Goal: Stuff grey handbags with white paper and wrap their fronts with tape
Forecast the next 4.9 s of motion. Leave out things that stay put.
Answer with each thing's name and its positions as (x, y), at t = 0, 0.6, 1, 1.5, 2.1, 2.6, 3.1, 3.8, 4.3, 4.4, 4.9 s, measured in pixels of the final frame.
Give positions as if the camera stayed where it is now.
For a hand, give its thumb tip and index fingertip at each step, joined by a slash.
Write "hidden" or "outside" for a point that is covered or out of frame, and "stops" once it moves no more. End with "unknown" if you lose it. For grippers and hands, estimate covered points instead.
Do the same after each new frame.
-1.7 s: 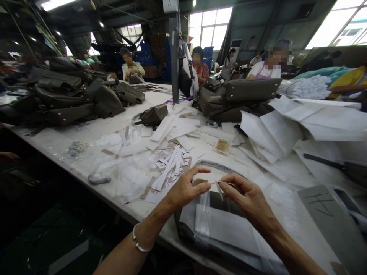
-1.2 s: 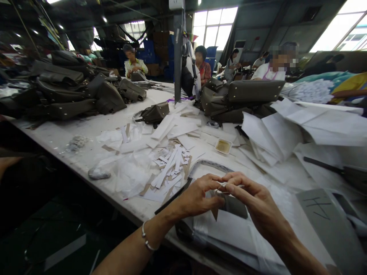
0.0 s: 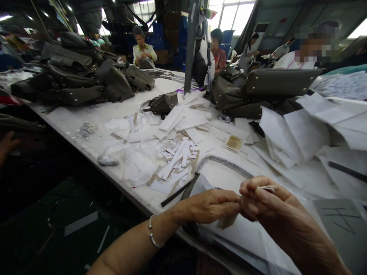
brown hang tag: (228, 220) (224, 187) (226, 183) (211, 174) hidden hidden hidden hidden (191, 165) (192, 170) (192, 169)
left hand: (248, 212)/(257, 220) (194, 170)/(200, 170) (197, 166)/(202, 165) (196, 162)/(196, 165) (200, 159)/(198, 164) (200, 159)/(196, 163) (200, 165)/(200, 166) (195, 161)/(192, 164) (189, 159)/(191, 163) (192, 162)/(192, 169) (214, 132)/(217, 131)
right hand: (255, 188)/(246, 188) (203, 174)/(205, 176) (204, 169)/(205, 170) (203, 163)/(204, 169) (205, 167)/(198, 163) (201, 162)/(201, 167) (194, 166)/(198, 166) (196, 160)/(195, 162) (200, 168)/(199, 168) (202, 167)/(202, 168) (205, 167)/(203, 167)

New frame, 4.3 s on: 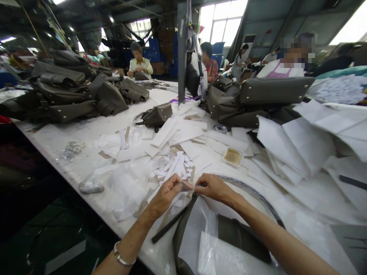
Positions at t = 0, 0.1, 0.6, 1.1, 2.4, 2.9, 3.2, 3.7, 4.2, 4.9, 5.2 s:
brown hang tag: (186, 186) (187, 194) stops
coiled strap in plastic: (220, 128) (220, 128) (220, 128) (220, 125) (221, 194) (216, 189) (216, 189) (217, 192) (217, 213) stops
white paper strip: hidden hidden hidden hidden hidden hidden hidden (177, 166) (214, 184) (211, 189) (238, 197)
left hand: (183, 182)/(185, 186) (186, 187)/(187, 194) (211, 146)/(214, 144) (233, 128)/(230, 126) (176, 162)/(177, 163) (183, 177)/(176, 172) (181, 177)/(176, 173) (177, 174)/(174, 175) (202, 201)/(202, 200) (178, 193)/(182, 192) (171, 175)/(176, 169)
right hand: (197, 189)/(196, 189) (199, 188)/(199, 189) (203, 188)/(201, 187) (201, 188)/(198, 185) (227, 185)/(216, 179) (221, 181)/(223, 180) (222, 182)/(223, 181) (222, 180)/(223, 180) (216, 192)/(205, 177) (203, 207)/(200, 206) (231, 207)/(229, 207)

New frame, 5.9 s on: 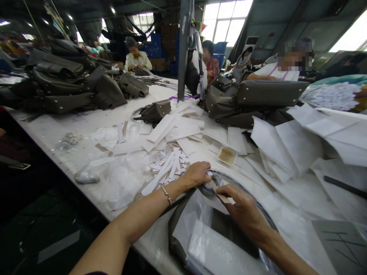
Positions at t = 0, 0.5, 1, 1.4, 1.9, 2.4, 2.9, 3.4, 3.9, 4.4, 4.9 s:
coiled strap in plastic: (210, 186) (210, 183) (212, 185) (210, 186) (211, 186) (211, 184) (213, 182) (216, 187) (218, 192) (220, 193) (218, 198)
white paper strip: (224, 196) (216, 179) (221, 184) (219, 185) (219, 184) (219, 188) (218, 175) (223, 174) (221, 179) (222, 191) (220, 187)
left hand: (208, 178)/(209, 171) (212, 179)/(213, 170) (212, 178)/(208, 175) (211, 179)/(209, 176) (211, 171)/(210, 173) (218, 167)/(216, 164) (217, 166)/(216, 171) (218, 173)/(218, 177) (223, 181)/(222, 178) (223, 201)/(220, 189) (224, 195)/(219, 193)
right hand: (222, 195)/(216, 195) (218, 183)/(214, 183) (222, 183)/(217, 182) (221, 183)/(216, 184) (217, 179)/(211, 174) (219, 179)/(209, 173) (220, 180)/(217, 179) (222, 178)/(226, 183) (223, 190)/(225, 187) (223, 190)/(225, 195) (226, 189)/(225, 193)

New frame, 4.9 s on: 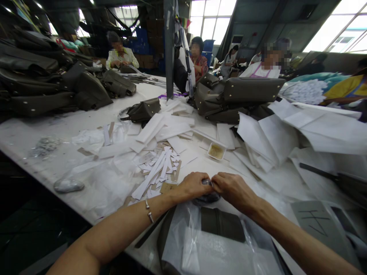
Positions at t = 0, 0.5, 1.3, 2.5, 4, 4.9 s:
coiled strap in plastic: (207, 193) (203, 193) (211, 187) (209, 188) (206, 184) (202, 179)
white paper strip: (210, 182) (212, 180) (215, 178) (212, 177) (204, 171) (203, 171)
left hand: (214, 189)/(210, 188) (211, 183)/(207, 183) (213, 179)/(207, 179) (211, 180)/(207, 177) (205, 174)/(202, 169) (206, 170)/(203, 165)
right hand: (216, 183)/(215, 187) (210, 194)/(208, 178) outside (313, 253)/(302, 237) (210, 175)/(208, 162) outside/(220, 267)

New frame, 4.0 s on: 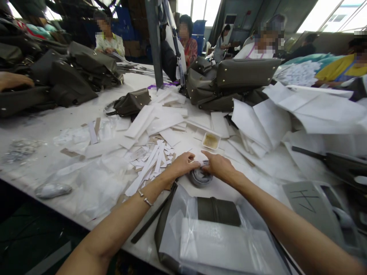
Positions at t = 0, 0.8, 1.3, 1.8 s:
grey handbag wrapped in white paper: (213, 231) (213, 231) (219, 239) (218, 223)
coiled strap in plastic: (201, 175) (197, 171) (192, 179) (192, 179)
white paper strip: (199, 162) (198, 162) (199, 171) (199, 171)
left hand: (200, 165)/(197, 160) (201, 161)/(197, 156) (178, 215)/(178, 208) (179, 219)/(185, 213)
right hand: (205, 165)/(203, 153) outside/(216, 255) unknown

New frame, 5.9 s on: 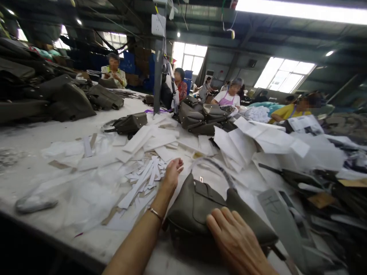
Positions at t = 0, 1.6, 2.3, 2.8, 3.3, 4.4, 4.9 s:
grey handbag with metal clasp: (215, 214) (218, 222) (210, 236) (208, 230) (208, 237) (206, 224) (204, 212)
left hand: (182, 160)/(181, 158) (219, 266)/(223, 246) (187, 244)/(196, 231) (198, 246)/(206, 236) (195, 254)/(210, 234) (212, 252)/(217, 245) unknown
right hand: (224, 227)/(213, 224) outside/(245, 256) (254, 269)/(231, 251) (240, 257)/(216, 229) (262, 266)/(230, 247) (210, 240)/(202, 226) (235, 156)/(236, 152)

